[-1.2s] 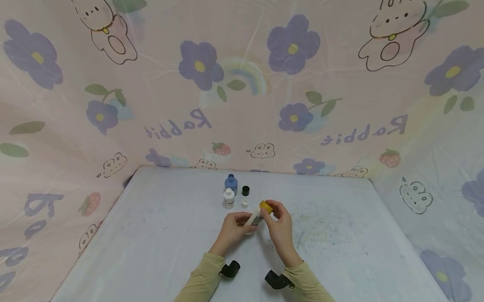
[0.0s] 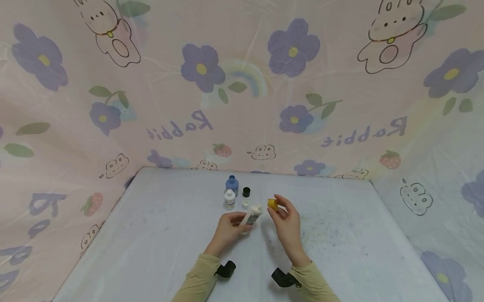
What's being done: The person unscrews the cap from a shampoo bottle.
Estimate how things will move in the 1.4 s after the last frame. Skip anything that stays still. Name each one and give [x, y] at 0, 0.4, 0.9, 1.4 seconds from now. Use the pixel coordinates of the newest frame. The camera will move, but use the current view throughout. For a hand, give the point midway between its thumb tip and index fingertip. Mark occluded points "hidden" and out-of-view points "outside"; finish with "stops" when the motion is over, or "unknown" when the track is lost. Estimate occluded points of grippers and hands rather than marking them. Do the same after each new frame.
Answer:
white shampoo bottle: [252, 216] [242, 215] [229, 216] [226, 212]
yellow bottle cap: [272, 204] [266, 208] [255, 215] [250, 221]
left hand: [252, 223] [243, 221] [233, 219] [230, 214]
right hand: [273, 203] [264, 209] [254, 216] [249, 223]

